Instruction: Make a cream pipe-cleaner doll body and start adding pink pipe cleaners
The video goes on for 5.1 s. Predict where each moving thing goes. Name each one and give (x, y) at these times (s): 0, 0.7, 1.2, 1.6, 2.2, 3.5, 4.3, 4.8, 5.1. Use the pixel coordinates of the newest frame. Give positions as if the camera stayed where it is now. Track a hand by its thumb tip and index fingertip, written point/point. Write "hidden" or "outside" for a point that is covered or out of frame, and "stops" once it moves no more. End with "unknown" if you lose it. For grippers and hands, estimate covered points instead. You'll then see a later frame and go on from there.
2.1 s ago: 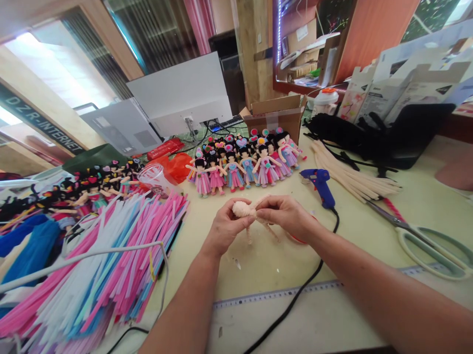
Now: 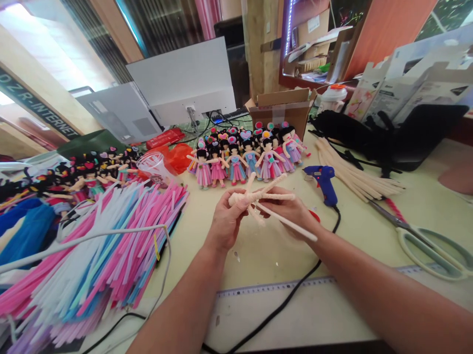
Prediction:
left hand: (252, 199)/(243, 194) (259, 204)/(251, 200) (259, 206)/(248, 200) (260, 204)/(248, 200) (260, 206)/(250, 204) (255, 206)/(258, 206) (244, 193)/(245, 203) (257, 202)/(253, 206) (258, 204)/(250, 205)
right hand: (253, 205)/(255, 202) (255, 206)/(262, 205) (254, 203)/(261, 203) (256, 199)/(261, 202) (256, 200)/(257, 203) (253, 202)/(254, 203) (263, 196)/(262, 199) (257, 201)/(258, 202) (255, 201)/(256, 201)

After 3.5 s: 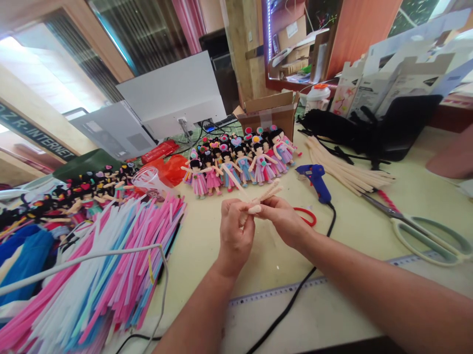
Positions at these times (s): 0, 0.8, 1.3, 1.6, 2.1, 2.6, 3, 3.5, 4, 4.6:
cream pipe-cleaner doll body: (252, 205) (253, 201) (250, 205) (248, 205) (249, 206) (250, 206) (252, 206) (250, 206) (249, 211) (235, 205)
left hand: (249, 212)/(252, 212) (237, 201)/(241, 209) (251, 208)/(248, 211) (252, 209)/(246, 211) (253, 211)/(244, 209) (252, 213)/(249, 214) (250, 214)/(252, 218) (239, 202)/(240, 208) (256, 208)/(247, 214) (240, 203)/(232, 205)
right hand: (247, 208)/(249, 209) (256, 202)/(256, 204) (251, 207)/(252, 207) (248, 208)/(250, 207) (249, 207)/(250, 206) (249, 208)/(250, 206) (249, 209)/(251, 208) (251, 208)/(253, 206) (246, 214)/(252, 204) (374, 125)/(401, 113)

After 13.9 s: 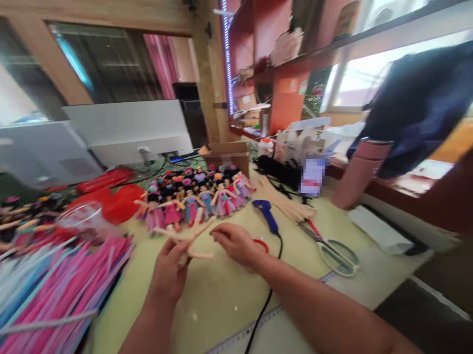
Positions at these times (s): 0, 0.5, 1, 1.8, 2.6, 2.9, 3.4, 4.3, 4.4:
cream pipe-cleaner doll body: (187, 243) (204, 248) (207, 247) (209, 245) stops
left hand: (193, 240)/(185, 247) (205, 249)/(210, 239) (208, 244)/(205, 250) (211, 247)/(206, 248) (207, 250)/(209, 254) (208, 251)/(211, 252) (205, 239)/(210, 250) (212, 244)/(208, 250) (212, 245)/(208, 248)
right hand: (213, 237)/(211, 240) (204, 257)/(200, 247) (205, 249)/(212, 246) (205, 242)/(213, 244) (205, 245)/(211, 245) (209, 242)/(214, 245) stops

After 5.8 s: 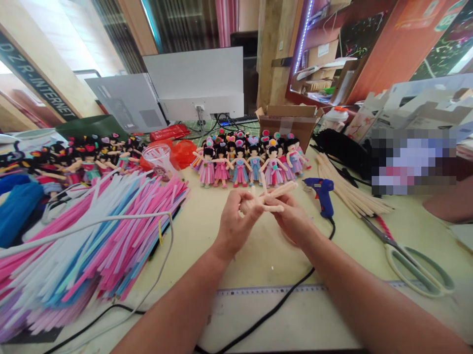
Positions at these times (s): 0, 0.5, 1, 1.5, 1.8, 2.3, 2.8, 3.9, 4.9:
left hand: (262, 202)/(252, 203) (260, 204)/(254, 208) (261, 204)/(253, 207) (258, 209)/(258, 212) (248, 192)/(253, 206) (260, 202)/(257, 214) (261, 204)/(255, 207) (264, 206)/(256, 206) (257, 199)/(250, 202)
right hand: (263, 198)/(264, 199) (260, 200)/(261, 204) (260, 197)/(260, 203) (260, 202)/(263, 208) (263, 200)/(265, 200) (260, 202)/(263, 202) (258, 200)/(260, 202) (260, 199)/(264, 205) (263, 198)/(265, 199)

